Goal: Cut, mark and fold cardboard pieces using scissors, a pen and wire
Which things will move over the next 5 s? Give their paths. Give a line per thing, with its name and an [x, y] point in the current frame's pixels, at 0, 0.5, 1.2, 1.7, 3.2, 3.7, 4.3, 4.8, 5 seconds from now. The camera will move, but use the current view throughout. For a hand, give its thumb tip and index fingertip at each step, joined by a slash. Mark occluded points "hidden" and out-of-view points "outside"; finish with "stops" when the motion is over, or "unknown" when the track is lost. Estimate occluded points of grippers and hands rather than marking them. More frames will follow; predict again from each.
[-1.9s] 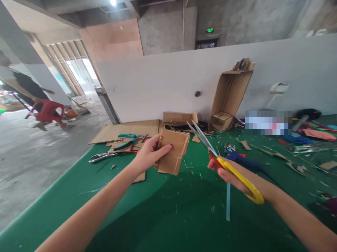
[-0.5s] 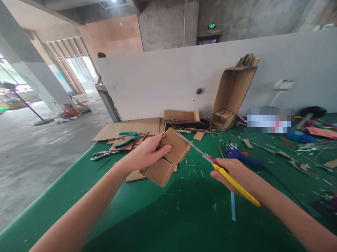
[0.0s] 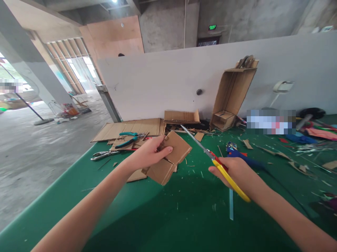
small cardboard square: [176, 146] [170, 139] [172, 139] [174, 143] [177, 145] [176, 144] [176, 145] [166, 138] [166, 136]
small cardboard square: [161, 172] [177, 163] [168, 154] [167, 158] [166, 164] [165, 165] [164, 166] [178, 160] [183, 158]
left hand: [172, 149]/[166, 151] [173, 143]/[170, 138] [171, 143]/[171, 139] [173, 146]/[174, 142] [175, 148]/[174, 146] [173, 147]/[172, 146] [173, 147]/[172, 146] [170, 142]/[169, 135] [169, 140]/[168, 131]
right hand: [207, 167]/[221, 175] [210, 165]/[211, 167] [210, 169]/[218, 162] [209, 166]/[219, 162] [207, 171]/[221, 168] [210, 172]/[220, 169] [207, 173]/[220, 171] [211, 165]/[223, 169] [209, 167]/[219, 171]

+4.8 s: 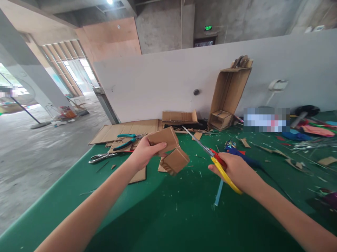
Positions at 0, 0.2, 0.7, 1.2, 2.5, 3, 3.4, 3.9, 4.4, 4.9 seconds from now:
scissors with red and yellow handles: [213, 155] [212, 156] [217, 151] [221, 152] [211, 159] [210, 159] [211, 159] [210, 162] stops
small cardboard square: [164, 139] [163, 137] [175, 144] [149, 136] [173, 136] [175, 138] stops
small cardboard square: [175, 161] [181, 158] [192, 167] [198, 171] [167, 187] stops
left hand: [168, 143]/[167, 136] [166, 141]/[166, 132] [178, 148]/[181, 142] [155, 137]/[155, 135] [170, 139]/[170, 136] [173, 141]/[172, 138] [173, 140]/[172, 139] stops
right hand: [209, 165]/[221, 168] [207, 167]/[217, 170] [207, 162]/[202, 164] [205, 166]/[209, 170] [207, 168]/[202, 166] [207, 171]/[201, 168] [207, 170]/[203, 169] [206, 171]/[202, 170] [207, 170]/[204, 171] [201, 170]/[212, 176]

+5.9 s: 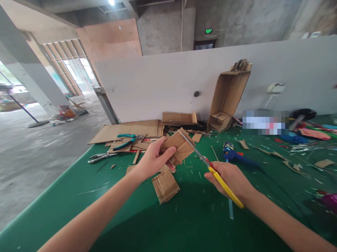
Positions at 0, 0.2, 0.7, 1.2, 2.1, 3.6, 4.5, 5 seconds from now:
scissors with red and yellow handles: [209, 165] [210, 165] [209, 166] [213, 157] [214, 157] [207, 165] stops
small cardboard square: [179, 146] [180, 147] [183, 152] [188, 168] [190, 176] stops
small cardboard square: [166, 186] [166, 186] [166, 186] [166, 186] [173, 190] [172, 140] [176, 145] [180, 150]
left hand: [178, 148]/[174, 148] [179, 149]/[175, 151] [184, 153]/[178, 155] [187, 166]/[184, 157] [169, 191]/[164, 179] [173, 146]/[170, 137] [179, 151]/[173, 145] [183, 154]/[176, 146]
right hand: [204, 172]/[214, 178] [205, 174]/[213, 178] [204, 172]/[215, 180] [208, 163]/[219, 176] [208, 165]/[213, 172] [203, 172]/[208, 179] [204, 172]/[213, 181] [206, 175]/[216, 180]

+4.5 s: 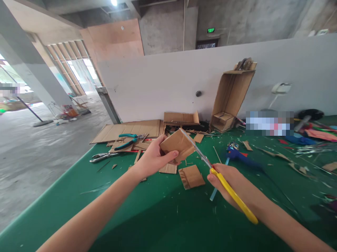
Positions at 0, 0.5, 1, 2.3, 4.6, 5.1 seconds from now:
scissors with red and yellow handles: [211, 167] [212, 166] [220, 158] [196, 137] [193, 142] [196, 141]
small cardboard square: [178, 146] [181, 151] [180, 148] [169, 178] stops
left hand: [181, 152]/[175, 145] [185, 155]/[178, 147] [182, 151]/[175, 143] [181, 152]/[182, 154] [136, 149]/[141, 149] [156, 134]/[161, 132]
right hand: [206, 174]/[216, 183] [208, 177]/[219, 182] [212, 163]/[223, 176] [196, 145]/[198, 145] [198, 149]/[197, 144] [202, 149]/[203, 145]

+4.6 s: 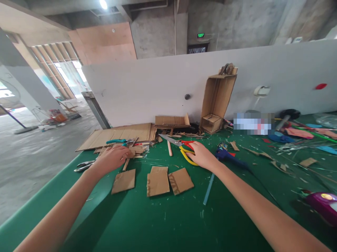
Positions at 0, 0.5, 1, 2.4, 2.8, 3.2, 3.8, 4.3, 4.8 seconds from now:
left hand: [124, 156]/[129, 155] [146, 139]/[150, 136] [148, 136]/[155, 136] [151, 133]/[155, 130] [151, 130]/[151, 129] [149, 133]/[153, 130] [151, 136]/[152, 136] [153, 143]/[151, 140] [151, 146]/[149, 143]
right hand: [187, 152]/[186, 147] [191, 152]/[192, 148] [191, 152]/[192, 147] [191, 152]/[193, 147] [191, 152]/[193, 148] [191, 151]/[193, 148] [176, 140]/[174, 141] [153, 142]/[153, 138] [150, 142]/[150, 138]

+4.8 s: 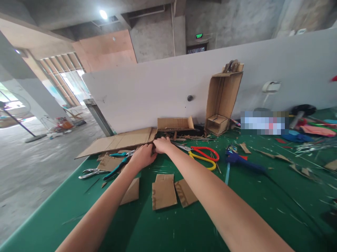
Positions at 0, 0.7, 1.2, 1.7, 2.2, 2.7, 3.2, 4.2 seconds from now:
long cardboard sheet: [118, 141] [118, 140] [118, 141] [118, 141] [118, 140] [115, 139] [117, 137] [114, 134]
left hand: [155, 153]/[153, 149] [143, 153]/[140, 151] [139, 149]/[138, 154] [139, 149]/[140, 149] [141, 152]/[142, 148] unknown

